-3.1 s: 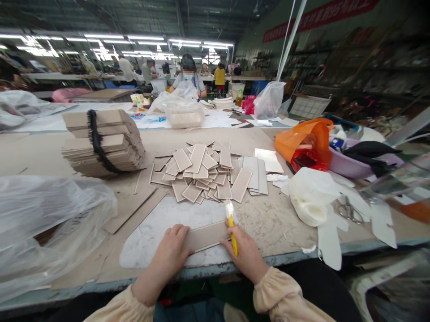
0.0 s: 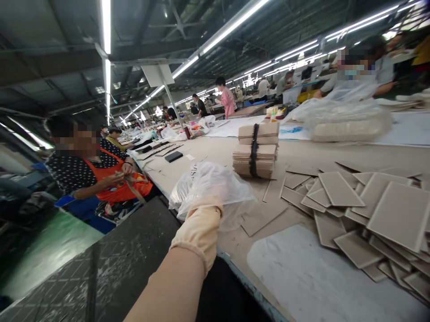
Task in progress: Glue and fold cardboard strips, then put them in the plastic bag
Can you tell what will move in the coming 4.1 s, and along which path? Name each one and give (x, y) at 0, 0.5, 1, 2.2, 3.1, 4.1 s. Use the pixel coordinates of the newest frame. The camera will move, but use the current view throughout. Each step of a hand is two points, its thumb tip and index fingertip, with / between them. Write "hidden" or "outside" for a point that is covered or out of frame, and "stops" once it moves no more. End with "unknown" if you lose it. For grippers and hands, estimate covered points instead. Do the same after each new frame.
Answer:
gray and brown backing strip: hidden (246, 230) outside outside outside outside

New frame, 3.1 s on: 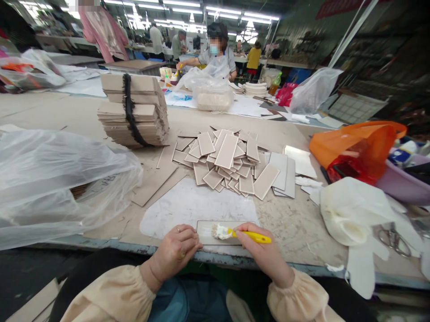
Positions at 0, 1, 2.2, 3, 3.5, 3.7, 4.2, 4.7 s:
yellow glue brush: (241, 234) (232, 237) (239, 230) (264, 237) (264, 233) (281, 235) (283, 234) (274, 228)
right hand: (238, 231)/(235, 237) (228, 233)/(227, 242) (236, 227)/(234, 234) (260, 232)/(258, 239) (262, 229)/(260, 235) (277, 230)/(275, 236) (277, 229)/(275, 235) (270, 223)/(269, 230)

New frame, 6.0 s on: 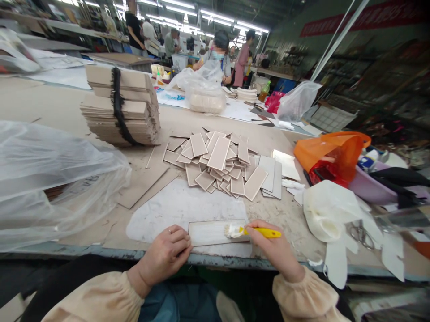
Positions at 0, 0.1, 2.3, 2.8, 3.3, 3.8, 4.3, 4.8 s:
yellow glue brush: (252, 232) (256, 232) hidden hidden (275, 225) (275, 221) (262, 220) (266, 225)
beige cardboard strip: (142, 186) (142, 186) (144, 180) (147, 179) (146, 179) (145, 176) (229, 229) (228, 226)
left hand: (190, 246)/(193, 251) (190, 245)/(193, 251) (143, 193)/(139, 191) (143, 193)/(139, 188) (142, 192)/(137, 186) (142, 189)/(137, 184) (202, 238)/(207, 233) (183, 242)/(192, 241)

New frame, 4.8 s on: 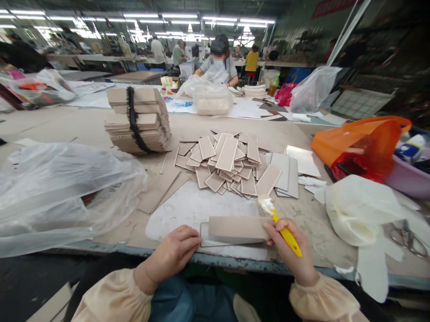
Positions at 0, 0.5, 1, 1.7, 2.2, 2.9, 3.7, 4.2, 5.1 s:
yellow glue brush: (279, 226) (269, 225) (268, 226) (266, 225) (265, 225) (265, 226) (269, 225) (226, 239) (266, 227)
gray and brown backing strip: (227, 241) (230, 243) (231, 235) stops
beige cardboard strip: (239, 227) (232, 232) stops
left hand: (196, 243)/(204, 242) (200, 247)/(206, 249) (201, 247)/(205, 249) stops
right hand: (267, 226)/(278, 232) (258, 228)/(267, 233) (257, 228)/(266, 233) (256, 229)/(264, 234) (255, 229)/(263, 234) (255, 229)/(262, 234) (260, 230)/(262, 232) (217, 266)/(222, 253) (258, 238)/(260, 235)

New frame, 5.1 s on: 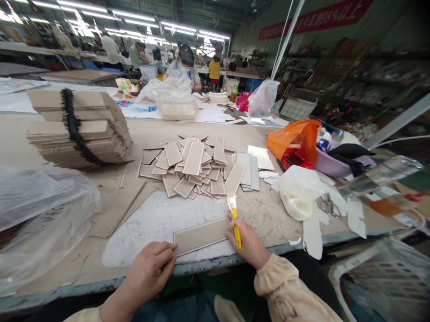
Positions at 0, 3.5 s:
yellow glue brush: (234, 222) (263, 215)
gray and brown backing strip: (202, 236) (201, 175)
beige cardboard strip: (202, 235) (201, 175)
left hand: (173, 257)/(175, 263) (188, 183)/(185, 200)
right hand: (229, 234)/(230, 231) (254, 218)/(257, 222)

